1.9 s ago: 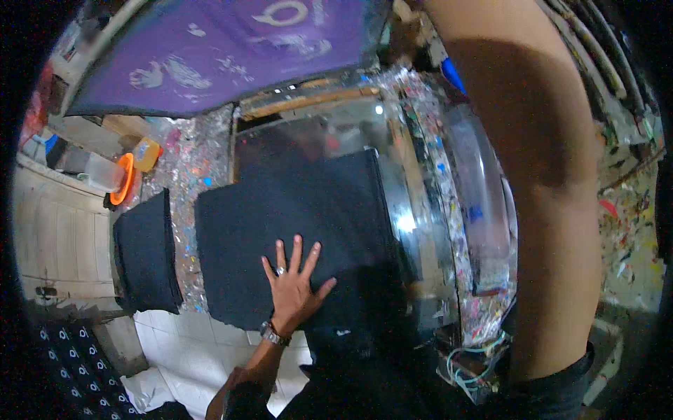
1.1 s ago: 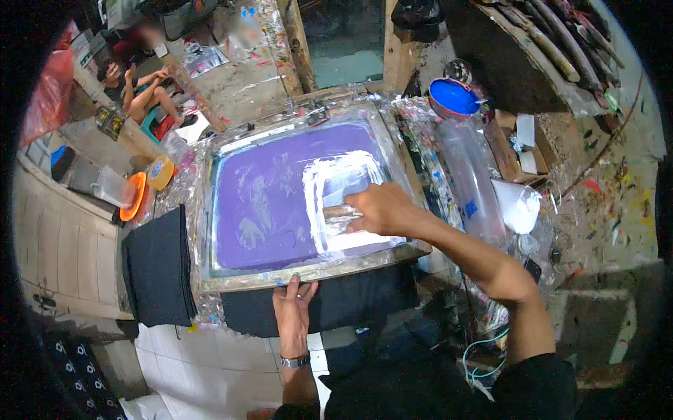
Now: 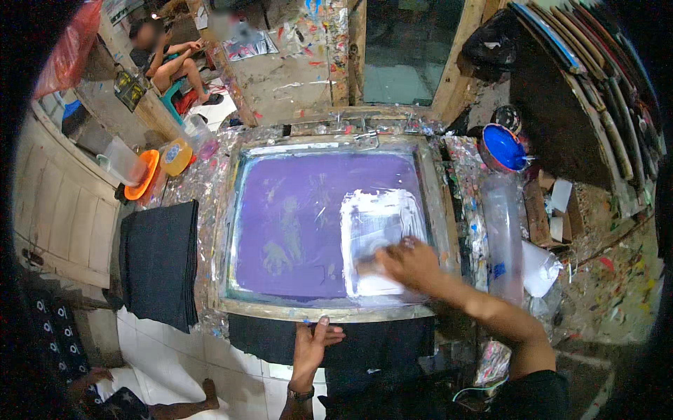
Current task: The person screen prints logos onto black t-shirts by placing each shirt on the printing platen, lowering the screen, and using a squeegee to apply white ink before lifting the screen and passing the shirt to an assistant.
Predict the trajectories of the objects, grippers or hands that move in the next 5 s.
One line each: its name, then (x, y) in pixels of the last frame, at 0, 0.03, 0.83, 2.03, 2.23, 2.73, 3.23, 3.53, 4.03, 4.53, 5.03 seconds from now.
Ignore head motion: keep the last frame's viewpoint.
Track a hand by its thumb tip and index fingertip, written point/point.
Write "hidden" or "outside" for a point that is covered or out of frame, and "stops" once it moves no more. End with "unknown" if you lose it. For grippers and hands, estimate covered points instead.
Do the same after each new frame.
purple printing screen with wooden frame: (324, 224) (325, 222) (332, 223) (325, 223) (335, 219) (332, 223) (338, 139) (382, 105) (328, 86) (308, 74) (311, 79)
small wooden squeegee: (381, 262) (382, 277) (383, 203) (383, 287) (383, 202) (384, 297) (408, 66) hidden hidden hidden hidden
black t-shirt piece: (336, 342) (336, 342) (336, 342) (336, 342) (336, 342) (336, 342) (336, 342) (336, 289) (333, 288) (318, 300) (250, 271)
left hand: (323, 318)/(315, 316) (324, 318)/(316, 316) (325, 316)/(323, 317) (320, 316)/(321, 322) (324, 314)/(328, 320) (312, 314)/(316, 317) (433, 307)/(415, 301) (423, 302)/(414, 302) (431, 300)/(436, 283) (273, 296)/(258, 297) (142, 249)/(138, 251)
right hand: (380, 263)/(379, 249) (383, 277)/(381, 264) (385, 220)/(385, 205) (385, 285)/(388, 276) (376, 214)/(389, 200) (384, 307)/(397, 291) (392, 96)/(446, 83) (404, 15)/(451, 40) outside/(444, 5) outside outside

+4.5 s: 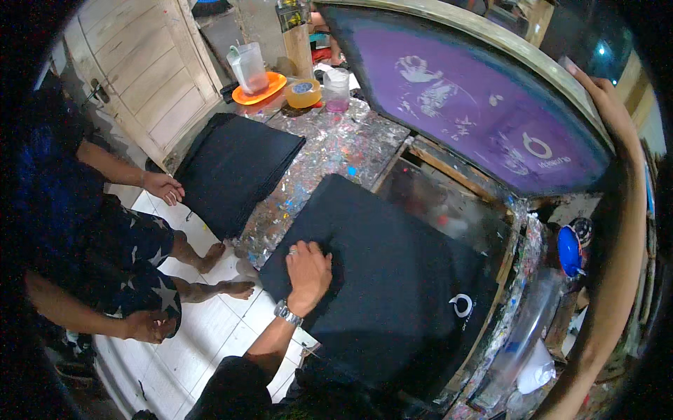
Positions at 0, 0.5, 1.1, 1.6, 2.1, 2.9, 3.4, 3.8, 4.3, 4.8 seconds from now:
purple printing screen with wooden frame: (473, 103) (480, 109) (512, 120) (462, 205) (420, 228) (409, 226) stops
small wooden squeegee: hidden hidden hidden (510, 250) (431, 305) (462, 219) (471, 228) (440, 261) (435, 289) (429, 295)
black t-shirt piece: (376, 281) (343, 221) (273, 118) (273, 118) hidden hidden hidden hidden hidden hidden
left hand: (328, 257)/(315, 250) (243, 143)/(236, 142) (445, 338)/(461, 310) (418, 260)/(398, 227) (376, 306)/(369, 299) (371, 309)/(370, 311) (371, 309)/(370, 311) (367, 310)/(364, 310) (367, 308)/(365, 312) (365, 307)/(362, 307)
right hand: (572, 72)/(581, 86) (568, 63)/(581, 101) (566, 68)/(574, 82) (497, 254)/(520, 250) (430, 312)/(439, 300) (451, 228)/(464, 219) (461, 242)/(475, 231) (427, 269)/(447, 262) (432, 291)/(446, 285) (427, 297)/(437, 286)

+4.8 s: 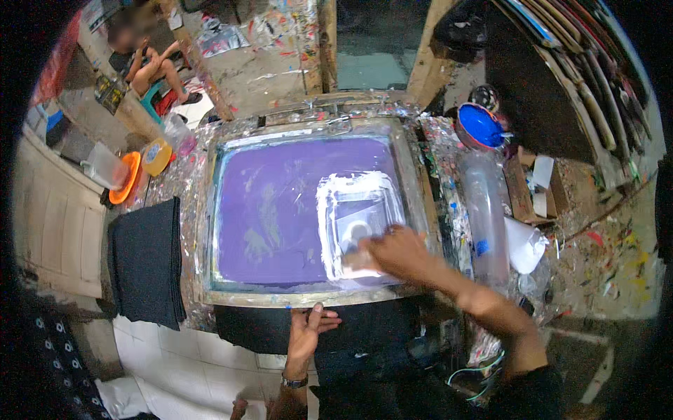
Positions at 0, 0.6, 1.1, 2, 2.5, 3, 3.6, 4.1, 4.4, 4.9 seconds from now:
purple printing screen with wooden frame: (307, 208) (315, 207) (290, 140) (278, 65) (301, 59) (286, 62) (331, 76) (316, 212) (309, 210) (306, 211)
small wooden squeegee: (366, 258) (369, 279) (369, 66) hidden hidden hidden (356, 4) (368, 239) (359, 219) (363, 207)
black t-shirt piece: (321, 330) (321, 330) (321, 330) (313, 278) (276, 289) (164, 255) (164, 255) hidden hidden hidden
left hand: (319, 305)/(320, 305) (316, 302)/(321, 304) (397, 277)/(382, 268) (258, 289)/(246, 291) (220, 251)/(218, 252) (224, 254)/(209, 238) (388, 269)/(357, 224) (310, 297)/(305, 292) (314, 301)/(308, 297) (316, 304)/(317, 306)
right hand: (365, 262)/(368, 245) (368, 288)/(375, 273) (352, 82)/(412, 75) outside outside outside (355, 1)/outside (368, 261)/(371, 235) (364, 220)/(356, 212) (365, 218)/(369, 200)

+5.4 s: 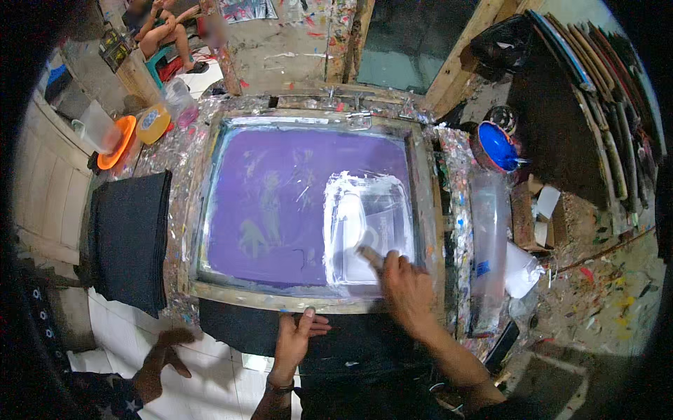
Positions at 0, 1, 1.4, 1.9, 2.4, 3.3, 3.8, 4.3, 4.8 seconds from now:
purple printing screen with wooden frame: (309, 207) (311, 204) (313, 206) (321, 206) (370, 77) (312, 38) (312, 42) (355, 41) (378, 94)
small wooden squeegee: (377, 262) (369, 269) (368, 210) (376, 282) (439, 4) hidden hidden hidden (429, 28)
black t-shirt piece: (318, 336) (318, 336) (318, 336) (318, 336) (318, 336) (304, 272) (198, 228) (132, 243) (132, 243)
left hand: (310, 309)/(310, 308) (307, 305)/(312, 311) (307, 305)/(311, 310) (292, 306)/(295, 303) (403, 293)/(390, 283) (247, 276)/(236, 277) (94, 207)/(90, 209) (406, 284)/(394, 249) (386, 260)/(349, 211)
right hand: (388, 266)/(390, 257) (368, 275)/(374, 267) (367, 209)/(372, 201) (369, 292)/(388, 277) (432, 13)/(464, 21) outside outside outside (416, 44)/(450, 42)

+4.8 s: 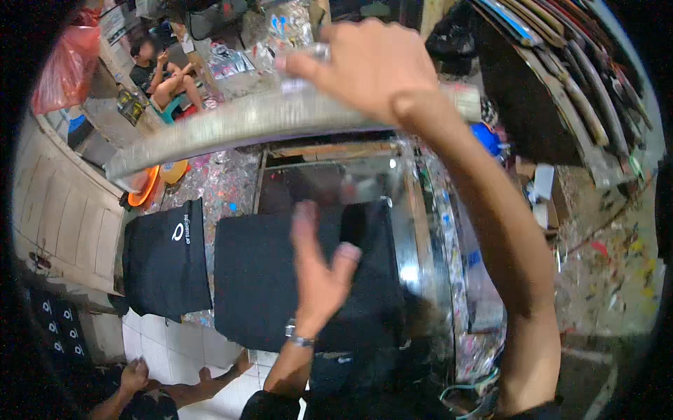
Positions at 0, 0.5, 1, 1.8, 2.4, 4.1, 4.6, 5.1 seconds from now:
purple printing screen with wooden frame: (289, 121) (297, 220) (297, 221) (305, 216) (307, 217) (300, 72) (309, 59) (304, 74)
small wooden squeegee: (313, 61) (344, 276) (351, 245) (340, 206) (345, 209) hidden hidden hidden
black t-shirt piece: (305, 275) (305, 275) (305, 275) (305, 275) (305, 275) (313, 274) (308, 262) (176, 247)
left hand: (346, 251)/(313, 214) (301, 300)/(295, 294) (303, 306)/(307, 307) (296, 306)/(302, 309) (298, 305)/(305, 310) (261, 282)/(250, 284) (213, 227)/(216, 229) (97, 236)/(89, 238)
right hand: (296, 80)/(346, 61) (348, 279)/(350, 263) (349, 253)/(356, 238) (335, 221)/(342, 209) (336, 216)/(350, 204) outside outside outside

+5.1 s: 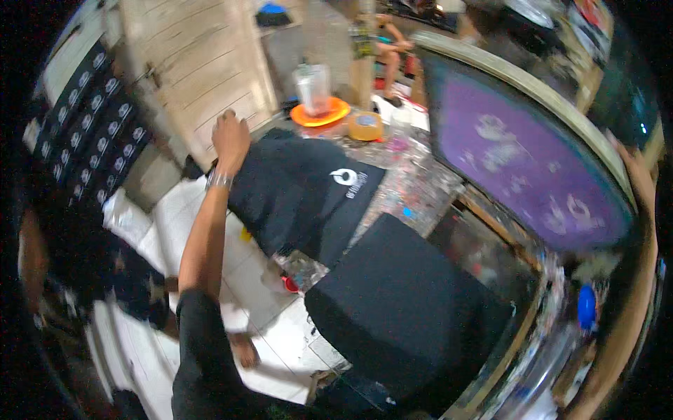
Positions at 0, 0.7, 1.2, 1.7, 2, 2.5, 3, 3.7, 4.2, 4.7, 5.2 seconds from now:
purple printing screen with wooden frame: (526, 163) (555, 187) (513, 262) (456, 272) (447, 269) (448, 270) (442, 269) (442, 270) (447, 268) (460, 255) (539, 195)
small wooden squeegee: hidden hidden (546, 263) (451, 328) (473, 307) (469, 297) (475, 308) (448, 346) (454, 350) (506, 326) (591, 163)
left hand: (251, 125)/(239, 118) (459, 370)/(477, 347) (457, 301)/(448, 268) (398, 331)/(390, 322) (393, 331)/(389, 334) (392, 334)/(388, 345) (391, 333)/(386, 336) (390, 332)/(383, 339) (398, 335)/(392, 340) (434, 320)/(431, 315) (455, 377)/(452, 369)
right hand: (616, 146)/(620, 144) (600, 140)/(602, 142) (538, 264)/(553, 264) (454, 331)/(464, 322) (467, 313)/(476, 305) (461, 299)/(468, 292) (471, 310)/(481, 309) (452, 346)/(460, 338) (455, 352)/(463, 347) (494, 330)/(522, 328) (584, 171)/(598, 183)

